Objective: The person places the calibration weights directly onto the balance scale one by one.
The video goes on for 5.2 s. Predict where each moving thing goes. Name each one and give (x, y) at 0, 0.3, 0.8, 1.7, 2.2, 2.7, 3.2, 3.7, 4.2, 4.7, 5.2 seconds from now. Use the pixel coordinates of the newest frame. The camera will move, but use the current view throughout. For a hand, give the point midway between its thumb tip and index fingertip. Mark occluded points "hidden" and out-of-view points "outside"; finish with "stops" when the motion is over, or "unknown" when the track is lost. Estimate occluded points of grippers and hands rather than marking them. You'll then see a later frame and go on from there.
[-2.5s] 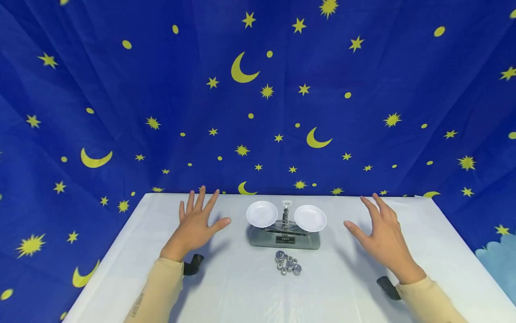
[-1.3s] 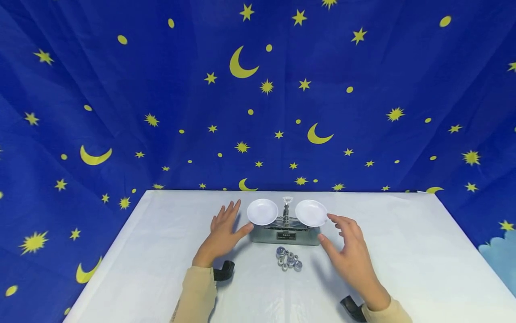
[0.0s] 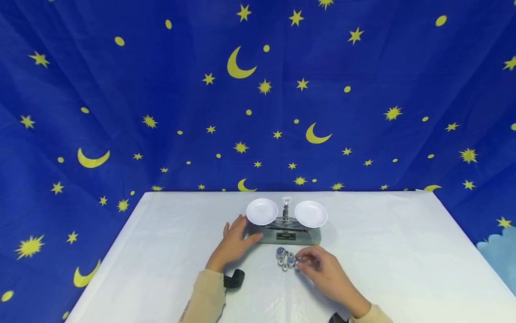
large silver calibration weight: (298, 266) (297, 267) (297, 267) (299, 264) (302, 255) (300, 243) (302, 230) (306, 220) (307, 212) (311, 208) (313, 208)
right hand: (295, 261) (296, 265) (296, 266) (299, 261) (302, 252) (301, 241) (302, 229) (305, 218) (306, 211) (311, 205) (313, 204)

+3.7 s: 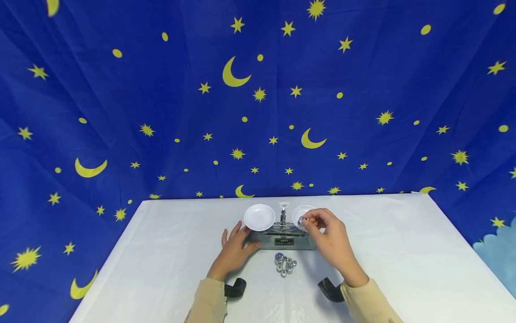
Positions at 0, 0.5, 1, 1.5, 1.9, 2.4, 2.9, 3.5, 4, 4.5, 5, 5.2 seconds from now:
large silver calibration weight: (302, 223) (304, 216) (308, 212) stops
right hand: (302, 222) (303, 215) (308, 209) (310, 208) (311, 209) (310, 210) (310, 209) (308, 210) (298, 220) (292, 237) (286, 254) (285, 256)

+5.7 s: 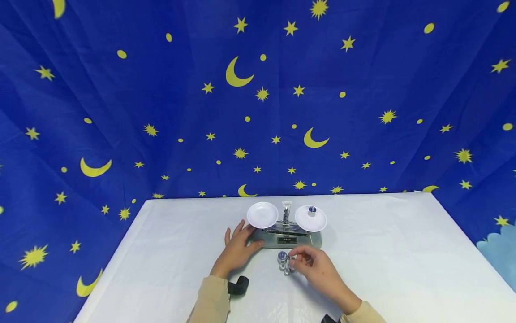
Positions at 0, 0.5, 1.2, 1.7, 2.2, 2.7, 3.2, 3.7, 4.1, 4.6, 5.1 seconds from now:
medium silver calibration weight: (292, 267) (292, 267) (292, 267) (292, 268) (291, 267) (292, 264) (294, 259) (299, 251) (303, 245) (308, 238) (311, 231)
right hand: (287, 260) (284, 266) (287, 266) (288, 266) (290, 265) (292, 263) (295, 257) (299, 251) (302, 245) (306, 237) (310, 229)

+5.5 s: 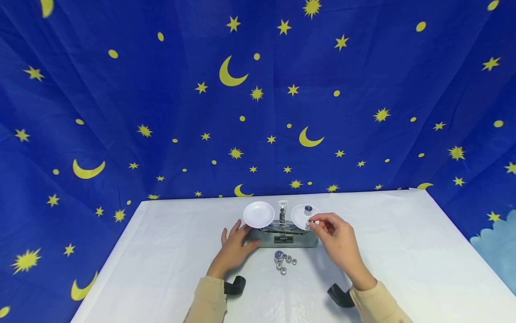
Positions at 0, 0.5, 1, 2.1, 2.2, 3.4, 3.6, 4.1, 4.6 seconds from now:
right hand: (309, 224) (313, 219) (314, 216) (314, 213) (314, 213) (308, 218) (306, 222) (296, 235) (293, 243)

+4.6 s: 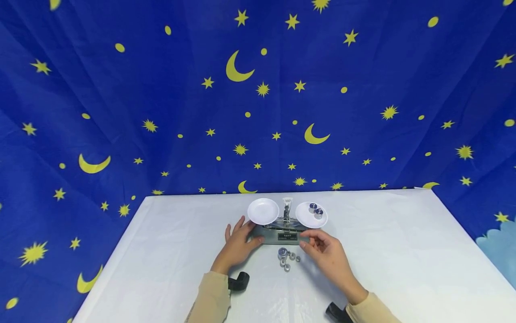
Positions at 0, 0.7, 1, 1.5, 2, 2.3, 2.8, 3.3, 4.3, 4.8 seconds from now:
small silver calibration weight: (293, 256) (293, 256) (293, 256) (293, 256) (292, 256) (292, 255) (292, 255) (292, 254) (293, 246) (295, 236)
right hand: (298, 240) (291, 250) (291, 253) (290, 254) (290, 256) (291, 257) (291, 258) (291, 256) (293, 248) (296, 237)

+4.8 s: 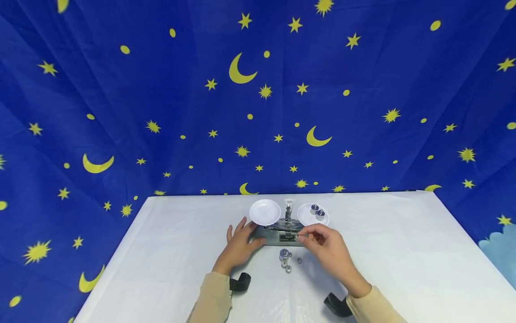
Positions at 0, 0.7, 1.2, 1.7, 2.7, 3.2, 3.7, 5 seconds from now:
small silver calibration weight: (297, 238) (300, 225) (300, 218) (303, 215) (306, 213) stops
right hand: (298, 238) (300, 227) (300, 219) (302, 214) (305, 213) (306, 213) (306, 213) (302, 234)

